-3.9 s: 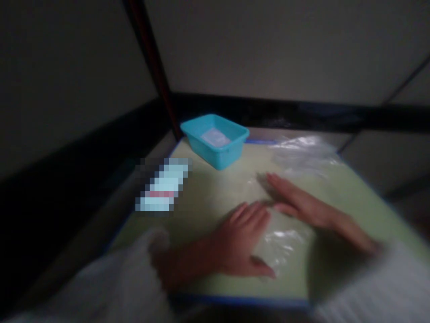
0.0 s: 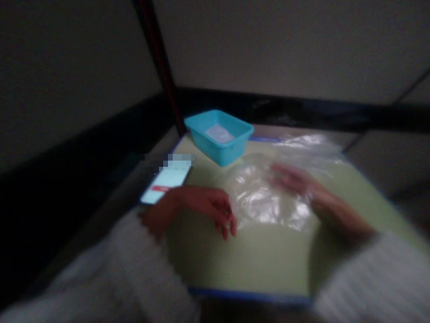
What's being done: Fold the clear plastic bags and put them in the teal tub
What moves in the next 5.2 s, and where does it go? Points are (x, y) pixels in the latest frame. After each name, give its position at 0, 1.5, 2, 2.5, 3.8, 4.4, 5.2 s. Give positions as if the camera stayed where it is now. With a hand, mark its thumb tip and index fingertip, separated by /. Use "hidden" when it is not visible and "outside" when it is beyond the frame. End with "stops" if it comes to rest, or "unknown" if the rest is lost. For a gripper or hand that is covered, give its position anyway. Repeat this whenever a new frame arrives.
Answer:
clear plastic bag: (269, 196) (242, 216) (241, 215) (239, 231) (244, 234) (248, 237) (248, 237)
left hand: (233, 229)/(232, 235) (237, 185)/(239, 180) (221, 175)/(224, 170) (232, 177)/(231, 175) (247, 199)/(247, 201) (256, 218)/(263, 195) (258, 225)/(262, 196)
right hand: (285, 178)/(274, 165) (267, 245)/(246, 217) (268, 245)/(247, 217) (258, 259)/(235, 224) (279, 212)/(270, 206) (279, 197)/(268, 196) (272, 221)/(259, 198)

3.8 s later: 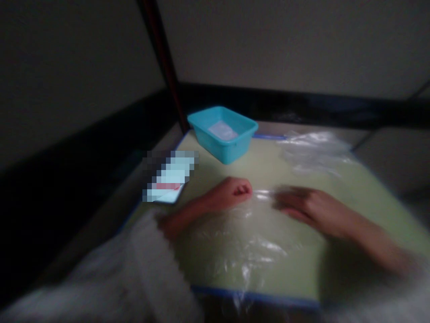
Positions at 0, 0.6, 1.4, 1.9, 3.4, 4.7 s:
clear plastic bag: (247, 233) (251, 236) (252, 236) (258, 238) stops
left hand: (251, 198)/(251, 200) (260, 217)/(267, 194) (262, 224)/(266, 195) (261, 226)/(267, 196) unknown
right hand: (284, 212)/(274, 206) (284, 197)/(272, 195) (277, 221)/(263, 197) (306, 201)/(297, 198) (304, 193)/(295, 189) (296, 194)/(293, 183)

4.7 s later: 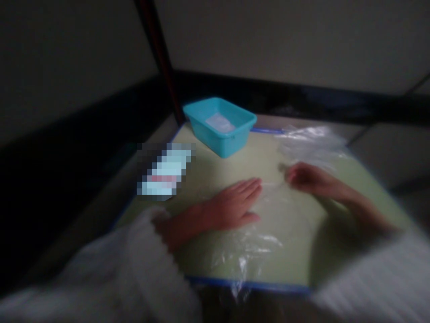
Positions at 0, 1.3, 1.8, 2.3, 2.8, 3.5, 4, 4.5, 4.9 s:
clear plastic bag: (254, 229) (254, 229) (254, 229) (254, 229) (254, 230) (252, 229) (255, 207) (257, 202) (252, 205)
right hand: (292, 187)/(289, 177) (284, 185)/(289, 180) (293, 179)/(294, 173) (290, 182)/(289, 174) (296, 185)/(294, 191) (291, 223)/(281, 185) (289, 202)/(284, 172) (284, 212)/(276, 201) (263, 229)/(259, 232)

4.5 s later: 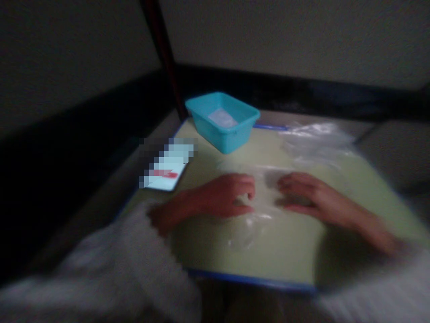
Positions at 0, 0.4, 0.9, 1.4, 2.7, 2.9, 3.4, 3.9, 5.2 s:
clear plastic bag: (259, 199) (254, 202) (256, 191) (259, 185) (260, 213) (261, 212) (257, 215) stops
left hand: (251, 209)/(249, 203) (252, 200)/(255, 204) (250, 175)/(251, 178) (258, 204)/(260, 210) (257, 214)/(263, 188) (261, 227)/(268, 194) (245, 179)/(245, 170) (252, 167)/(259, 187) (245, 167)/(258, 189)
right hand: (286, 211)/(278, 199) (264, 227)/(260, 230) (275, 194)/(274, 194) (269, 210)/(271, 205) (288, 200)/(273, 193) (288, 190)/(276, 187) (275, 194)/(269, 175) (279, 184)/(267, 191) (306, 282)/(301, 283)

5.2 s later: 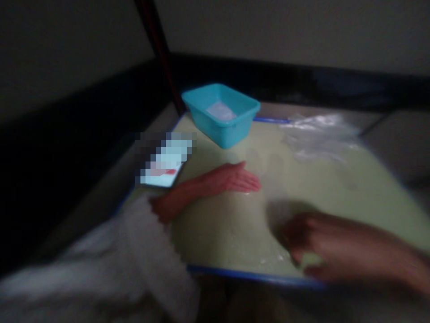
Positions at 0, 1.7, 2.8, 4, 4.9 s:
clear plastic bag: (257, 211) (261, 201) (259, 176) (259, 170) (260, 172)
left hand: (245, 161)/(258, 183) (248, 154)/(263, 181) (247, 161)/(260, 166) (243, 175)/(239, 150) (243, 175)/(242, 156)
right hand: (306, 274)/(301, 275) (315, 238)/(311, 248) (294, 189)/(272, 160) (284, 175)/(288, 148) (286, 166)/(289, 147)

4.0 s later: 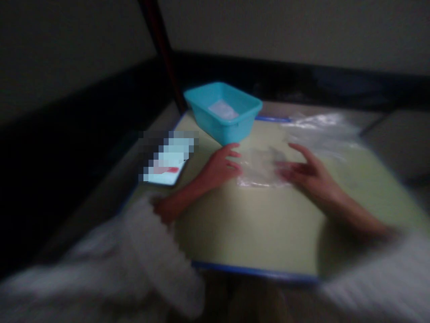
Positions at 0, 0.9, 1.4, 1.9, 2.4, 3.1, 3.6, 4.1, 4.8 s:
left hand: (244, 173)/(241, 148) (245, 173)/(244, 155) (247, 174)/(250, 158) (241, 168)/(248, 155) (250, 180)/(253, 163) (246, 175)/(247, 158) (244, 176)/(245, 158) (247, 190)/(249, 182) unknown
right hand: (285, 173)/(289, 147) (287, 164)/(290, 146) (282, 167)/(280, 152) (288, 160)/(284, 144) (274, 178)/(269, 158) (301, 164)/(294, 142) (286, 180)/(280, 156) (292, 192)/(296, 197) (296, 181)/(288, 183)

